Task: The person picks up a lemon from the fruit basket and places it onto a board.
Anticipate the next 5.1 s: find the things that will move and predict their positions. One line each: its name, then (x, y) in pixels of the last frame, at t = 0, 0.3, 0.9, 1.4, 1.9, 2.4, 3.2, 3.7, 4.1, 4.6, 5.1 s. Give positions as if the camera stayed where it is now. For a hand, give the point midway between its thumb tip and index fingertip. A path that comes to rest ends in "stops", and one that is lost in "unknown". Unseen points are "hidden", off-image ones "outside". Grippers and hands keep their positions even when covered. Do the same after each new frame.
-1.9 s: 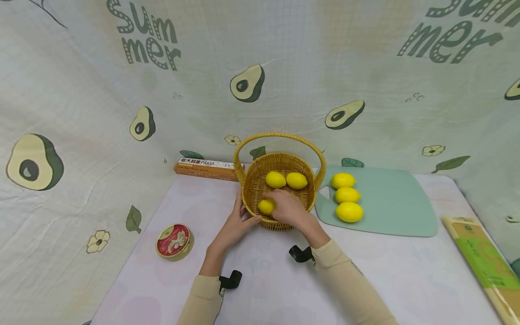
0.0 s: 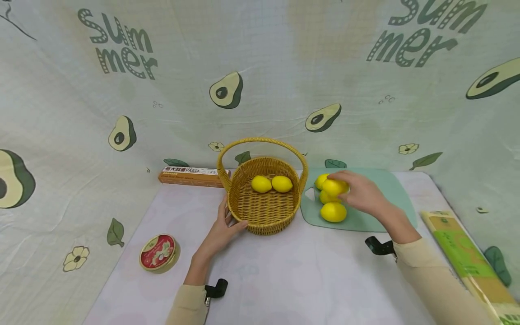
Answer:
yellow lemon: (335, 187) (347, 182) (350, 185) stops
yellow lemon: (282, 184) (282, 184) (282, 184) (282, 184) (282, 184) (282, 184) (282, 184) (282, 184) (278, 182) (274, 189) (274, 199)
right hand: (339, 188) (351, 183) (357, 183) (355, 184) (353, 182) (333, 183) (291, 204) (274, 192) (277, 187) (278, 189) (275, 196)

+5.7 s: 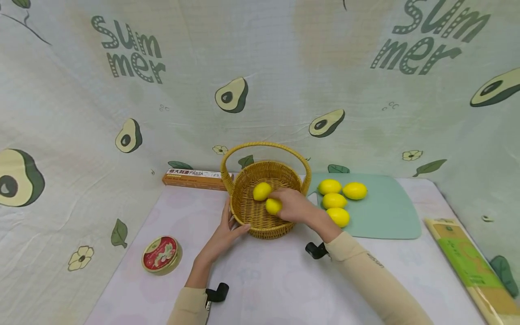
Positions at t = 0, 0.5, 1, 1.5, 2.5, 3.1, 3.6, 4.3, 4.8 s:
yellow lemon: (274, 206) (279, 211) (297, 210) (313, 212) (359, 204) stops
right hand: (274, 206) (276, 211) (297, 212) (315, 212) (364, 205) (363, 204) (359, 201) (324, 204) (295, 207)

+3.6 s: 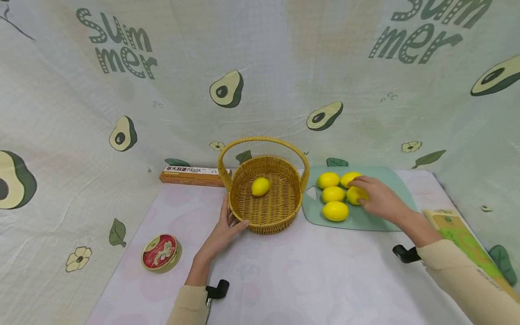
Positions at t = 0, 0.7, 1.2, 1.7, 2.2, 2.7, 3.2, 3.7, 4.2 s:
yellow lemon: (261, 186) (261, 186) (261, 186) (261, 186) (259, 187) (259, 197) (263, 203) (267, 208) (275, 207)
right hand: (358, 195) (323, 199) (294, 202) (271, 198) (263, 195) (261, 195) (264, 200) (268, 207) (277, 207)

